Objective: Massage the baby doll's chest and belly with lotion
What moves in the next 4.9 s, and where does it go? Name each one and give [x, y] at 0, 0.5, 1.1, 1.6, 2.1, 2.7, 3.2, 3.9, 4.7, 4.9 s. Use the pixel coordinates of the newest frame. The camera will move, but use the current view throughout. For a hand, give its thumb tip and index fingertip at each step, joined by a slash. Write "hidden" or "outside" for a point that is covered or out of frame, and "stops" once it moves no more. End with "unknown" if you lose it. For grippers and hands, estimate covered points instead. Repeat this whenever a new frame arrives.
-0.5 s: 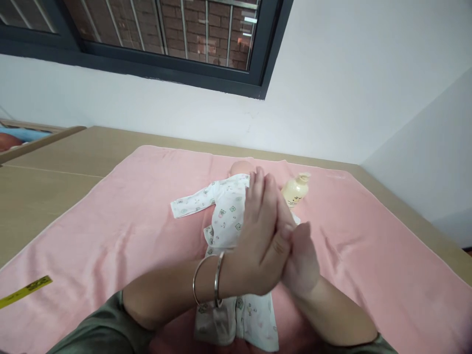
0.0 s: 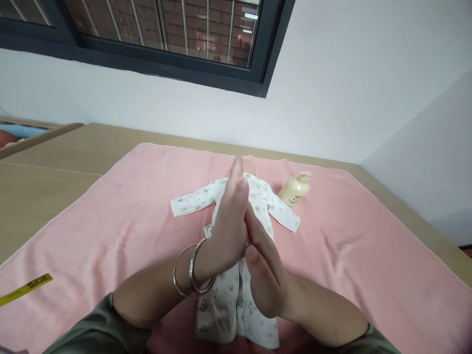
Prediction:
baby doll in white patterned pajamas: [240, 267] [240, 267] [240, 267] [240, 267] [240, 267] [242, 233] stops
left hand: [244, 178]/[240, 158] [293, 247]/[290, 196] [239, 199]/[241, 155] [289, 251]/[285, 192] [228, 163]/[228, 143] [231, 180]/[236, 179] [230, 180]/[236, 180] [230, 181]/[236, 181] [241, 188]/[238, 179] [242, 192]/[239, 183]
right hand: [247, 247]/[244, 194] [294, 208]/[276, 173] [253, 260]/[255, 207] [288, 222]/[295, 171] [233, 233]/[239, 184] [242, 190]/[239, 181] [243, 189]/[243, 179] [239, 198]/[234, 186] [246, 191]/[250, 181] [248, 189]/[253, 179]

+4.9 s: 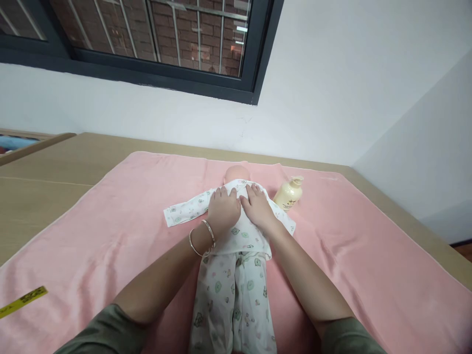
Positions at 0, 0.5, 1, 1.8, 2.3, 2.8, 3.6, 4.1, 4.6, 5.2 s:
left hand: [236, 198]/[233, 188] [238, 199]/[232, 189] [231, 190]/[230, 183] [234, 192]/[231, 185] [240, 209]/[237, 196] [236, 194]/[233, 188] [233, 191]/[231, 185] [235, 197]/[231, 187] [236, 198]/[235, 193] [232, 194]/[233, 192]
right hand: [242, 194]/[247, 184] [243, 194]/[247, 184] [242, 200]/[244, 190] [243, 199]/[247, 194] [248, 190]/[245, 187] [241, 198]/[241, 190] [240, 198]/[241, 187] [241, 196]/[243, 183] [243, 196]/[243, 188] [241, 202]/[238, 191]

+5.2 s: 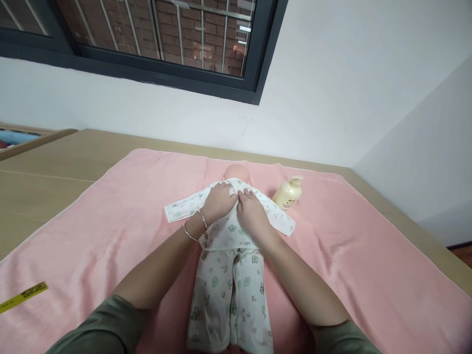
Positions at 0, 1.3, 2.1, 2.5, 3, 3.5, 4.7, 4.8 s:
left hand: [232, 193]/[233, 191] [235, 191]/[234, 186] [226, 192]/[229, 193] [232, 189]/[235, 186] [262, 169]/[275, 175] [261, 176]/[275, 181] [233, 192]/[237, 158] unknown
right hand: [241, 200]/[238, 190] [242, 192]/[244, 184] [236, 199]/[234, 185] [236, 199]/[234, 186] [302, 191]/[292, 170] [284, 179]/[286, 168] [240, 268]/[239, 197] [266, 248]/[254, 188]

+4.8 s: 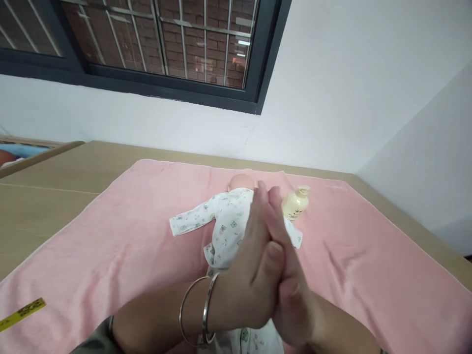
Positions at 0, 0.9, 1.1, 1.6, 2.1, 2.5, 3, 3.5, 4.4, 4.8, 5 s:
baby doll in white patterned pajamas: [229, 241] [241, 252] stops
right hand: [286, 280]/[268, 210] [241, 206]/[239, 195] [246, 206]/[252, 197] [245, 205]/[249, 194] [246, 204]/[242, 194] [243, 206]/[240, 197] [247, 212]/[246, 207] [248, 207]/[247, 199] [245, 217]/[244, 215] [250, 204]/[249, 198] [250, 205]/[249, 195]

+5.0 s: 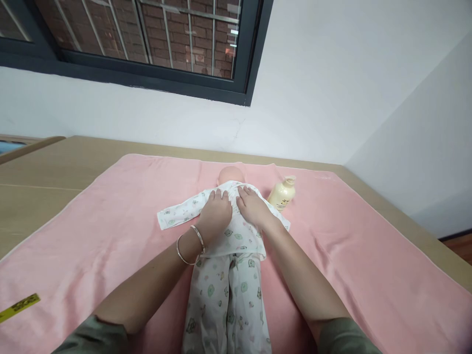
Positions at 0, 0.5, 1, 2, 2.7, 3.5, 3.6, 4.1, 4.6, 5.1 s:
left hand: [228, 203]/[230, 196] [225, 196]/[225, 191] [224, 194]/[224, 195] [226, 196]/[224, 188] [224, 195]/[224, 197] [225, 195]/[227, 196] [226, 200]/[227, 201] [224, 196]/[222, 186] [228, 198]/[225, 189] [225, 194]/[224, 192]
right hand: [239, 196]/[238, 186] [234, 202]/[231, 193] [232, 203]/[233, 191] [235, 198]/[234, 189] [230, 204]/[232, 193] [233, 201]/[231, 194] [236, 197]/[234, 191] [229, 205]/[232, 192] [234, 197]/[238, 185] [232, 201]/[236, 193]

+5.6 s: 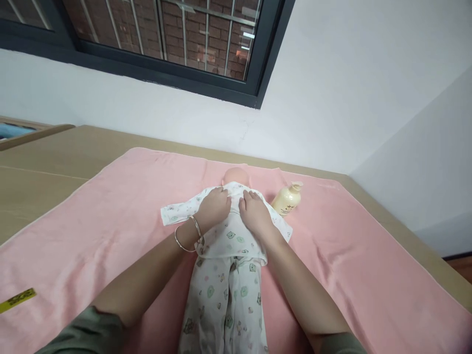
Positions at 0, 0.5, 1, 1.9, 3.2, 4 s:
left hand: [228, 197]/[228, 201] [231, 206]/[233, 197] [230, 194]/[228, 190] [217, 188]/[218, 180] [262, 186]/[266, 183] [248, 181]/[256, 182]
right hand: [242, 198]/[242, 192] [241, 198]/[240, 191] [236, 203]/[238, 192] [231, 200]/[233, 187] [306, 183]/[301, 169] [297, 193]/[288, 180]

